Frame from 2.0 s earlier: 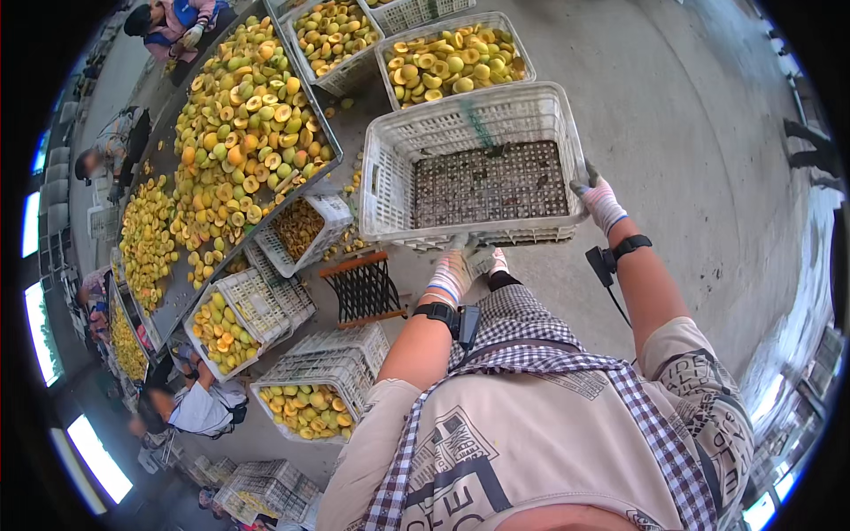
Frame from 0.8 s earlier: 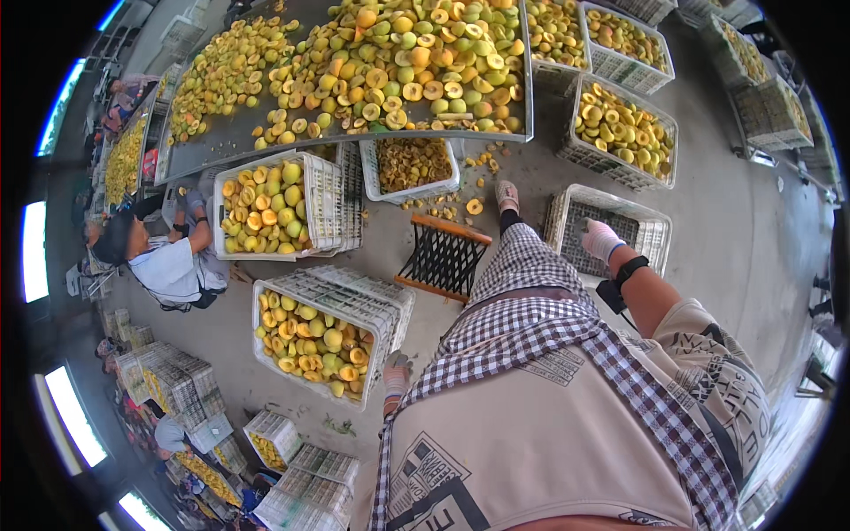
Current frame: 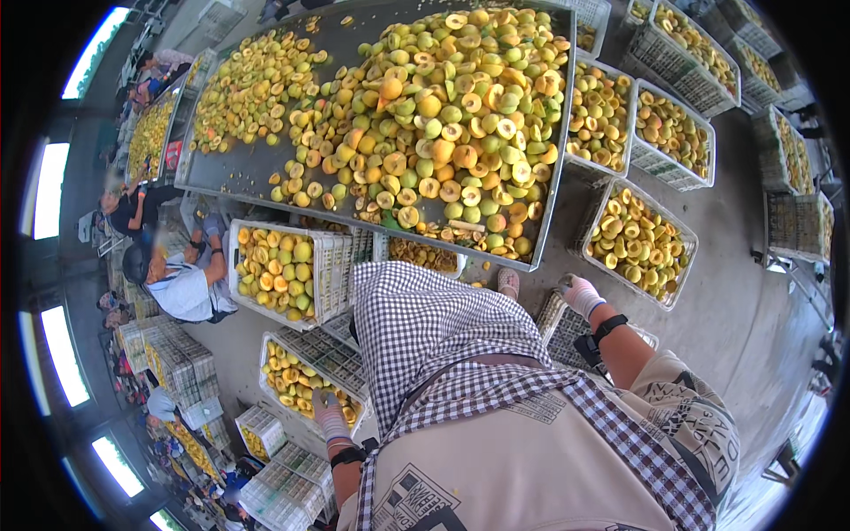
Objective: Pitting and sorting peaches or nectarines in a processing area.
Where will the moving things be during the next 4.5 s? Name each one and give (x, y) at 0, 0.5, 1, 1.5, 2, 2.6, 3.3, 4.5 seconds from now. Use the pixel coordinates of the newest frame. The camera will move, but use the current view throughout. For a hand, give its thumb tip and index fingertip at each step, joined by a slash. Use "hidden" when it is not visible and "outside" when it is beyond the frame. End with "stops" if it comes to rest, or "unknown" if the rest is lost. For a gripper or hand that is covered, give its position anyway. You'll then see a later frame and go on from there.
yellow peach half: (473, 290) (473, 290) (473, 290) hidden hidden hidden hidden (409, 251)
left hand: (330, 394)/(319, 388) (325, 255)/(326, 251) (363, 262)/(363, 253) (404, 263)/(406, 259) (409, 263)/(412, 255) (423, 272)/(427, 267) (438, 272)/(445, 261) (406, 258)/(418, 249)
right hand: (562, 290)/(565, 281) (578, 312)/(580, 309) (469, 291)/(472, 283) (470, 298)/(473, 292) (492, 307)/(499, 302) (477, 294)/(485, 290) (469, 295)/(483, 284) (561, 317)/(568, 311)

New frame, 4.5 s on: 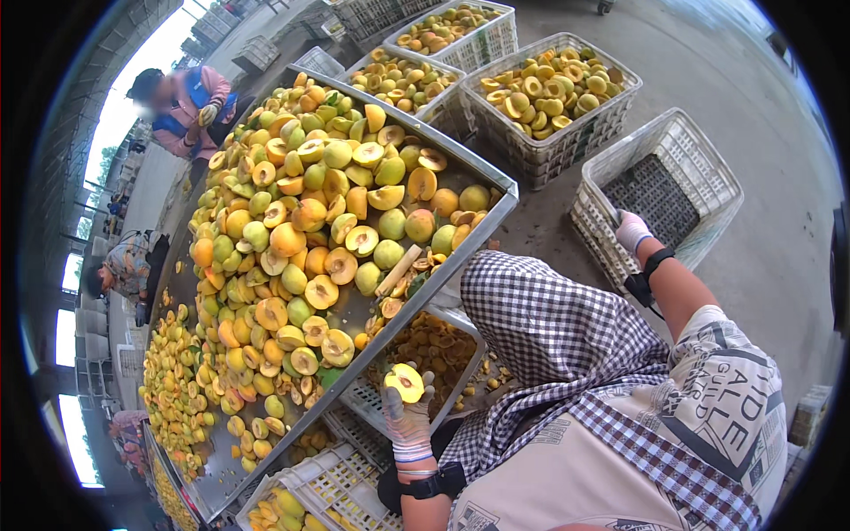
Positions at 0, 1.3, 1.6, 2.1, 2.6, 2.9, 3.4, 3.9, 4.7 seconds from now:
white plastic crate with dark bottom: (657, 206) (631, 197) (631, 197) (629, 204) (631, 204) (631, 206) (641, 213) (624, 229) (504, 473)
yellow peach half: (404, 384) (423, 375) (425, 365) (400, 353) (409, 368) (409, 386) (433, 409) (409, 411) (351, 422)
left hand: (387, 390)/(398, 367) (406, 393)/(427, 386) (409, 386)/(426, 379) (395, 387)/(412, 368) (415, 382)/(437, 372) (396, 380)/(412, 369) (412, 399)/(415, 383) (391, 396)/(392, 383) (355, 426)/(347, 388)
right hand: (617, 232)/(613, 220) (542, 150)/(546, 141) (529, 143)/(538, 133) (579, 218)/(594, 197) (594, 238)/(603, 235) (586, 243)/(600, 232) (595, 271)/(593, 262) (591, 280)/(592, 266) (425, 256)/(416, 239)

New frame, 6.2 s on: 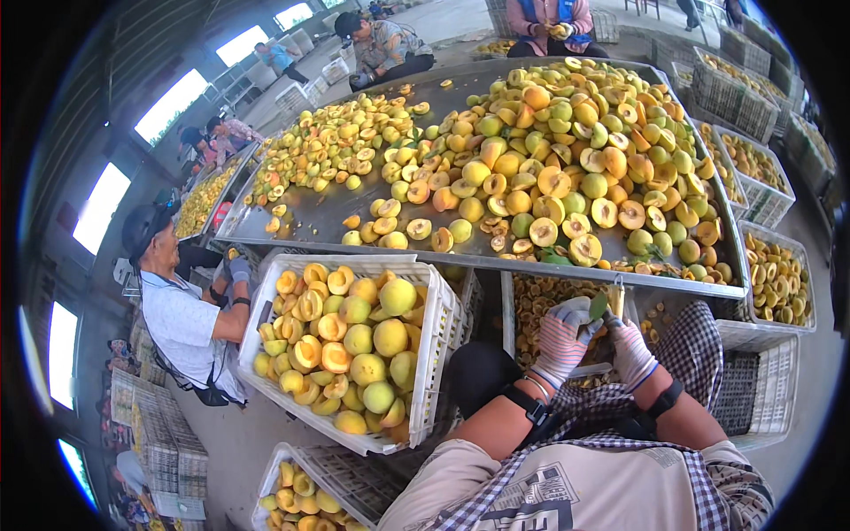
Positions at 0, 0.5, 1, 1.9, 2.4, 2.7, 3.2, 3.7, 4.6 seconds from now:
wooden-handled pitting knife: (618, 303) (640, 281) (600, 301) (578, 310) (575, 314) (574, 307) (565, 304) (567, 305) hidden
yellow peach half: hidden (609, 306) (571, 298) (570, 301) (570, 300) (573, 299) (565, 290) stops
left hand: (597, 320)/(588, 313) (575, 302)/(588, 304) (544, 285)/(577, 286) (552, 292)/(568, 282) (552, 290)/(568, 282) (552, 283)/(570, 279) (540, 284)/(559, 274) (543, 278)/(563, 279) (549, 284)/(561, 278)
right hand: (603, 308)/(598, 309) (626, 295)/(614, 301) (607, 315)/(606, 302) (577, 332)/(593, 317) (569, 331)/(583, 322) (569, 319)/(578, 316) (557, 303)/(558, 318) (560, 311)/(569, 312) (565, 300)/(563, 333)

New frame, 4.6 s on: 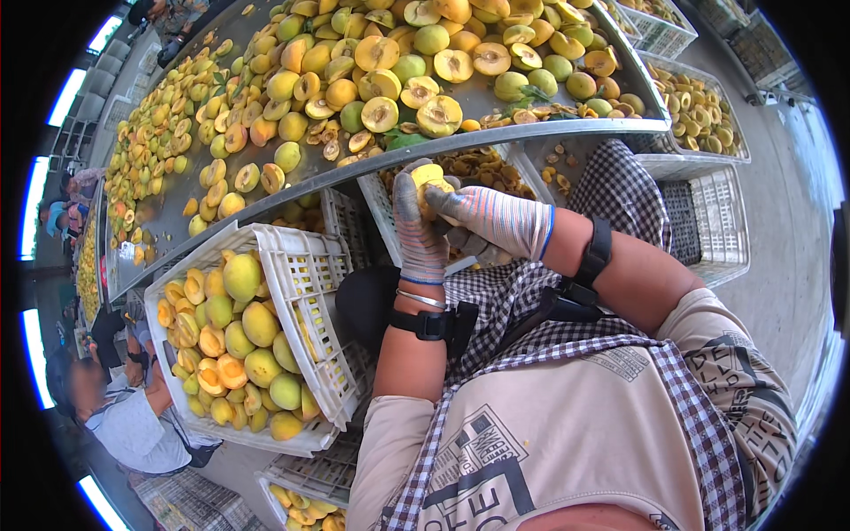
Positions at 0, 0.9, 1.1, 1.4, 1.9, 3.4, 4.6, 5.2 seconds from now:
wooden-handled pitting knife: hidden (483, 201) (489, 200) (498, 198) (510, 166) (485, 172) (480, 176) hidden
yellow peach half: (429, 186) (449, 147) (650, 180) (692, 199) stops
large yellow-green peach half: (440, 115) (440, 115) (440, 115) (425, 120) (440, 117) (481, 161) (481, 156) (488, 161)
left hand: (403, 179)/(420, 162) (536, 126)/(504, 105) (629, 135)/(597, 87) (431, 116)/(400, 98) (428, 109)/(432, 104) (451, 145)/(454, 131) (444, 139)/(460, 127) (479, 159)/(461, 122)
right hand: (431, 192)/(446, 232) (481, 217)/(483, 203) (486, 213)/(483, 196) (499, 209)/(500, 208) (515, 183)/(503, 177) (479, 191)/(484, 192) (479, 191)/(497, 182) (488, 197)/(503, 183)

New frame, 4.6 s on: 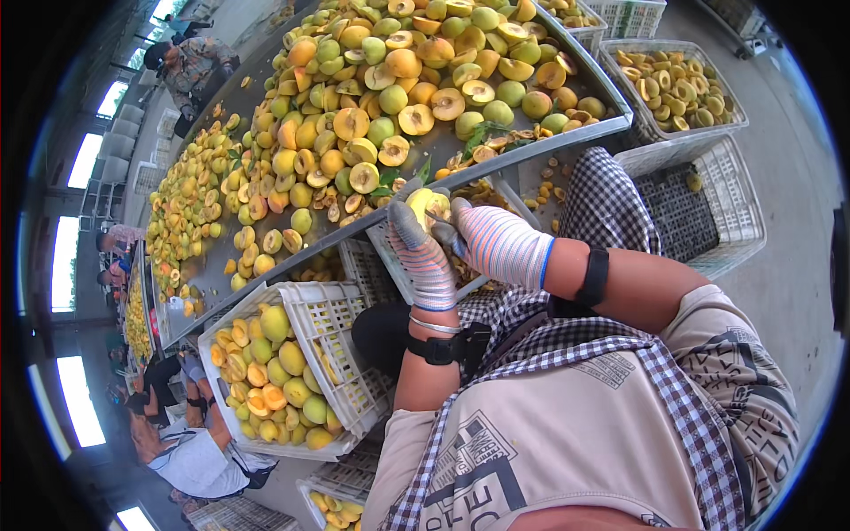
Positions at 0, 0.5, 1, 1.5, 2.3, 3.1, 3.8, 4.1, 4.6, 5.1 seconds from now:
wooden-handled pitting knife: (442, 220) hidden hidden hidden (444, 229) (439, 231) (448, 233) (451, 234) (456, 235) (458, 222)
large yellow-green peach half: (426, 210) (428, 216) (427, 229) (431, 228) (427, 217) (428, 215) (448, 220) (436, 222) (453, 218) (443, 211)
left hand: (396, 202)/(416, 183) (421, 215)/(413, 181) (427, 229)/(417, 198) (428, 235)/(418, 201) (411, 219)/(426, 186) (394, 216)/(426, 186) (436, 204)/(454, 200) (417, 218)/(431, 200) (432, 200)/(455, 195) (446, 214)/(434, 195)
right hand: (440, 235)/(462, 221) (449, 238)/(465, 221) (447, 253)/(457, 243) (446, 257)/(453, 243) (444, 249)/(458, 238) (439, 264)/(450, 248) (455, 259)/(465, 250) (434, 240)/(449, 270) (458, 247)/(459, 251) (440, 240)/(457, 253)

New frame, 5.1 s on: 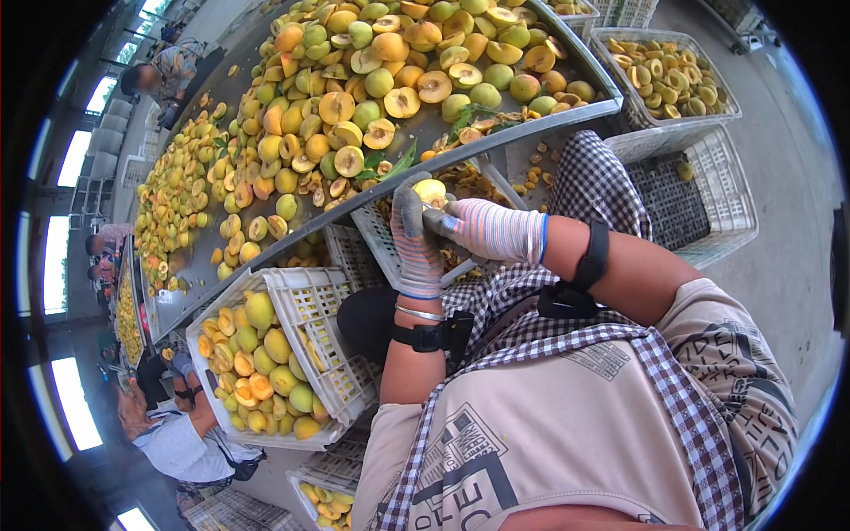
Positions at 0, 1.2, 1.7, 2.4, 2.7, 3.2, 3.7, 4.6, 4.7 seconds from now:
wooden-handled pitting knife: (442, 206) (452, 201) (464, 207) (477, 214) (472, 196) (480, 219) (476, 185) (438, 188) (430, 185)
large yellow-green peach half: (428, 196) (421, 223) (509, 120) (659, 168) stops
yellow peach half with pit: (379, 134) (379, 134) (379, 134) (380, 135) (383, 133) (452, 221) (463, 203) (393, 212) (394, 214)
left hand: (429, 197)/(418, 179) (397, 207)/(404, 198) (500, 132)/(478, 115) (380, 140)/(367, 124) (384, 133)/(372, 119) (443, 231)/(436, 221) (472, 216)/(453, 204) (376, 211)/(398, 196) (372, 212)/(397, 195)
right hand: (423, 224)/(441, 237) (479, 229)/(475, 208) (481, 231)/(478, 223) (477, 223)/(484, 226) (470, 211)/(475, 217) (458, 217)/(455, 242) (478, 187)/(474, 209) (430, 212)/(443, 185) (414, 214)/(430, 183)

